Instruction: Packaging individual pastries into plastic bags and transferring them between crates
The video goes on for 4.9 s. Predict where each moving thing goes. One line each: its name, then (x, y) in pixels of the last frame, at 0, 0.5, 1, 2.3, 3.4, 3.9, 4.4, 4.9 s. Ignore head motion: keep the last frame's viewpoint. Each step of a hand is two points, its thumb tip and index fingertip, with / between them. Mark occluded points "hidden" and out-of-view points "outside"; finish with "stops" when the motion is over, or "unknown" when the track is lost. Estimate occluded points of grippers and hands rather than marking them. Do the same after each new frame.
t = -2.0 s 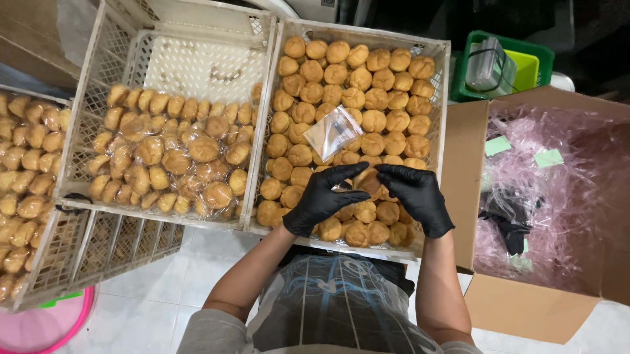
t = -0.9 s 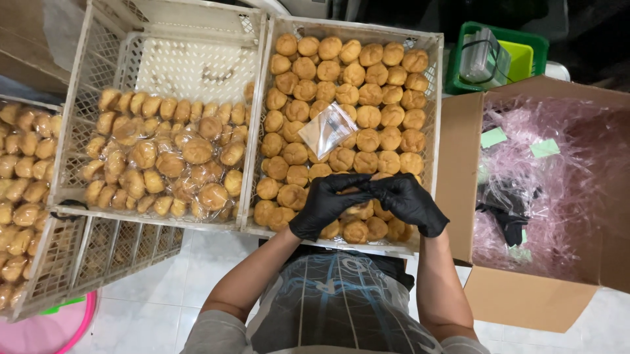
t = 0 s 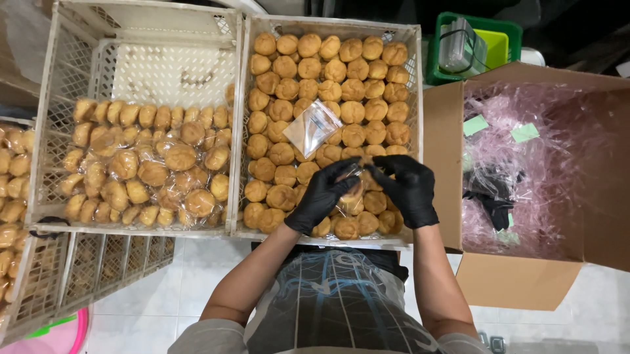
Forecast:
golden pastry in clear wrapper: (351, 200) (353, 197) (323, 159) (329, 208) (140, 134) stops
round golden pastry: hidden hidden hidden hidden (277, 196) (278, 197) (303, 179) (351, 156)
small clear plastic bag: hidden hidden hidden hidden hidden (309, 118) (309, 114) (335, 160)
left hand: (358, 178)/(357, 156) (360, 182)/(361, 157) (315, 150)/(322, 131) (324, 198)/(313, 186) (315, 120)/(292, 94) (311, 118)/(299, 113) (295, 109)/(300, 105) (332, 165)/(334, 154)
right hand: (370, 166)/(377, 161) (411, 161)/(417, 159) (561, 146)/(556, 143) (348, 184)/(338, 184) (268, 213)/(267, 182) (282, 211)/(282, 184) (301, 193)/(303, 162) (362, 148)/(373, 139)

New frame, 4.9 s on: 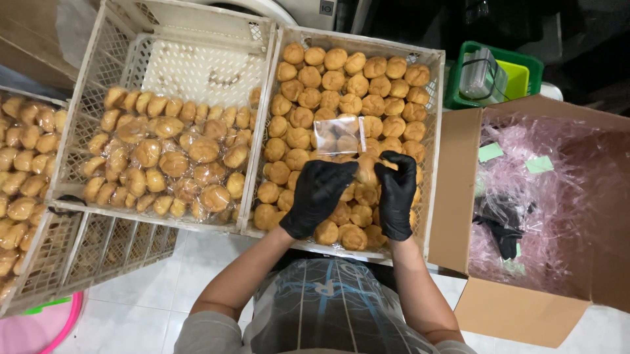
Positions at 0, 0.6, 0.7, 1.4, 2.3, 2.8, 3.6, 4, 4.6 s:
round golden pastry: (368, 170) (360, 171) (359, 169) (353, 194) (362, 200) (368, 206) (355, 191) (348, 192) (353, 218)
small clear plastic bag: (354, 172) (350, 173) (352, 174) (353, 194) (363, 195) (369, 202) (356, 189) (349, 188) (353, 213)
left hand: (351, 177)/(355, 166) (352, 183)/(346, 161) (350, 184)/(339, 156) (365, 203)/(364, 180) (370, 186)/(373, 169) (375, 189)/(380, 174) (354, 171)/(357, 158) (353, 177)/(353, 164) (346, 195)/(349, 193)
right hand: (380, 163)/(392, 156) (368, 169)/(371, 158) (361, 175)/(371, 156) (366, 200)/(364, 189) (376, 178)/(384, 173) (449, 171)/(453, 172) (401, 195)/(395, 181) (359, 196)/(368, 178) (375, 201)/(363, 198)

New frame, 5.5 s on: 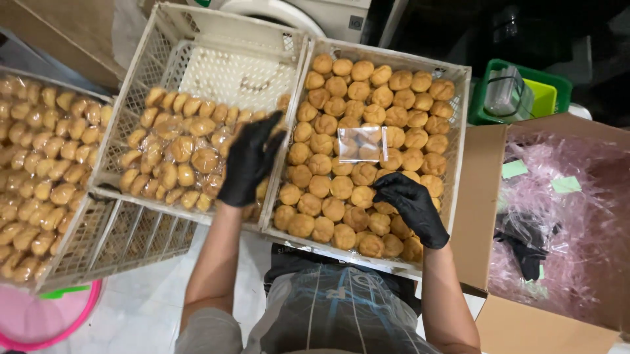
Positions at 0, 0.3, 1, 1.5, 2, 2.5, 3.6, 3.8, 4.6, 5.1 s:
round golden pastry: hidden hidden (322, 226) (319, 226) (306, 220) (365, 199) (386, 184) (383, 196) (376, 205) (375, 210)
small clear plastic bag: hidden hidden hidden (362, 140) (363, 150) (352, 181) (377, 188) (377, 197) (376, 203) (376, 206)
stack of clear plastic bags: (362, 145) (362, 145) (364, 142) (360, 149) (364, 159) (374, 175) stops
left hand: (285, 140)/(283, 118) (291, 141)/(280, 117) (364, 133)/(361, 110) (360, 140)/(356, 125) (357, 139)/(364, 133) (344, 176)/(352, 165) (378, 195)/(384, 182) (387, 202)/(388, 185) (389, 207)/(385, 184) (391, 200)/(388, 179)
right hand: (380, 191)/(374, 193) (373, 195)/(366, 195) (339, 224)/(338, 218) (313, 224)/(311, 210) (305, 234)/(304, 204) (362, 202)/(361, 184) (395, 190)/(401, 175) (387, 194)/(392, 182) (397, 205)/(393, 204) (392, 193)/(388, 197)

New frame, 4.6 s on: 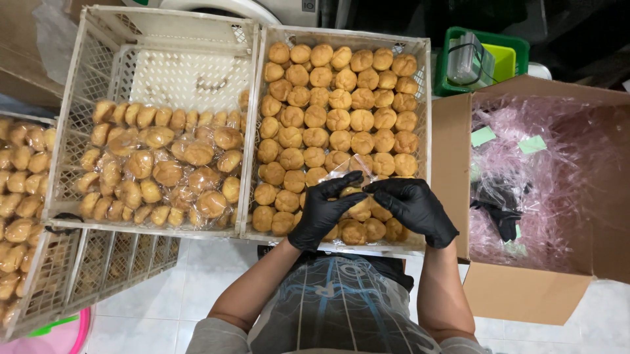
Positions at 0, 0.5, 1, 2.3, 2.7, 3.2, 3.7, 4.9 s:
round golden pastry: (353, 197) (353, 202) (361, 212) (355, 190) (345, 201) (251, 168) (223, 94) (229, 98)
small clear plastic bag: (353, 195) (354, 197) (362, 205) (356, 186) (346, 199) (253, 165) (225, 94) (231, 98)
left hand: (367, 196)/(360, 173) (367, 189)/(362, 168) (375, 199)/(376, 178) (357, 173)/(362, 164) (332, 184)/(339, 174) (256, 176)/(232, 150) (111, 175)/(26, 200) (106, 179)/(46, 179)
right hand: (373, 194)/(370, 193) (367, 183)/(364, 187) (371, 184)/(381, 179) (368, 193)/(373, 177) (362, 188)/(354, 189) (270, 170)/(259, 155) (227, 90)/(213, 93) (232, 92)/(217, 91)

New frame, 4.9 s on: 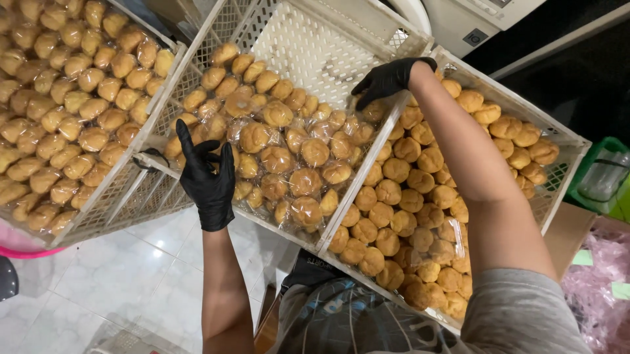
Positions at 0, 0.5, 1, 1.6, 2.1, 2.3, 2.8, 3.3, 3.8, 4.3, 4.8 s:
golden pastry in clear wrapper: (278, 114) (278, 114) (278, 114) hidden hidden hidden (282, 110) (273, 66) (308, 42) (300, 69) (310, 66)
round golden pastry: (342, 146) (342, 146) (342, 146) (342, 146) (342, 146) (342, 146) (317, 134) (327, 58) (317, 75) (314, 77) (325, 74)
round golden pastry: (372, 108) (364, 105) (368, 102) (359, 103) (358, 105) (359, 104) (352, 90) stops
golden pastry in clear wrapper: (314, 151) (314, 151) (321, 140) (330, 69) (337, 86) (337, 88) (337, 82) stops
golden pastry in clear wrapper: (336, 171) (336, 171) (336, 171) (336, 171) (336, 171) (336, 171) (336, 171) (336, 171) (336, 171) (336, 171) (338, 136)
golden pastry in clear wrapper: hidden hidden hidden (292, 138) (292, 138) (292, 138) (292, 138) (292, 138) (292, 138) (292, 138) (302, 130)
left hand: (225, 142)/(178, 126) (245, 138)/(232, 122) (327, 156)/(325, 120) (321, 60)/(334, 47) (342, 90)/(328, 81) (338, 95)/(328, 85) (285, 121)/(287, 93) (254, 55)/(280, 40) (316, 63)/(317, 33) (297, 73)/(303, 58) (303, 139)/(304, 119)
right hand: (382, 107)/(357, 90) (365, 121)/(348, 96) (355, 103)/(347, 79) (343, 86)/(340, 84) (333, 96)/(335, 78) (333, 96)/(335, 81) (325, 138)/(321, 117) (327, 61)/(318, 55) (317, 80)/(320, 67) (319, 78)/(326, 62) (340, 126)/(330, 122)

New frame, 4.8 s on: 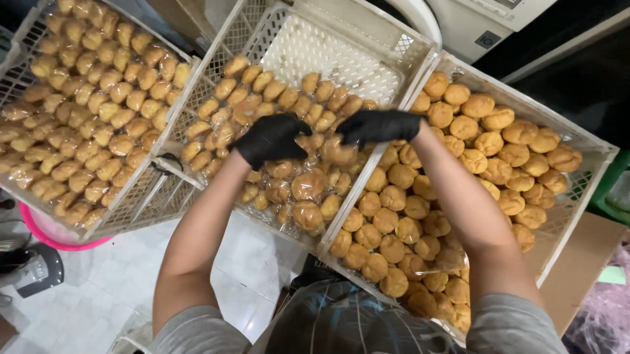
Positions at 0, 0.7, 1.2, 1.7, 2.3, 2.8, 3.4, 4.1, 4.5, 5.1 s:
golden pastry in clear wrapper: (340, 150) (299, 54) (294, 75) (288, 76) hidden hidden hidden hidden hidden hidden
golden pastry in clear wrapper: (306, 144) (276, 85) (280, 64) (274, 67) hidden hidden hidden hidden hidden hidden
golden pastry in clear wrapper: (246, 110) hidden hidden (236, 113) (266, 31) (261, 63) hidden hidden hidden hidden
golden pastry in clear wrapper: hidden hidden hidden hidden (248, 139) (230, 118) (220, 96) (262, 61) (273, 69) hidden
golden pastry in clear wrapper: hidden hidden hidden hidden hidden hidden hidden (226, 126) (228, 123) (261, 16)
left hand: (305, 153)/(308, 134) (253, 86)/(262, 74) (279, 62)/(288, 47) (234, 81)/(232, 87) (253, 155)/(251, 133) (224, 125)/(223, 103) (207, 102)/(208, 87) (227, 140)/(216, 121) (205, 126)/(189, 113) (195, 125)/(176, 111)
right hand: (339, 141)/(331, 136) (307, 63)/(291, 43) (292, 84)/(301, 40) (238, 110)/(257, 110) (275, 45)/(260, 22) (262, 68)/(257, 51) (232, 57)/(232, 45) (255, 52)/(253, 46) (221, 107)/(226, 115) (252, 33)/(251, 3)

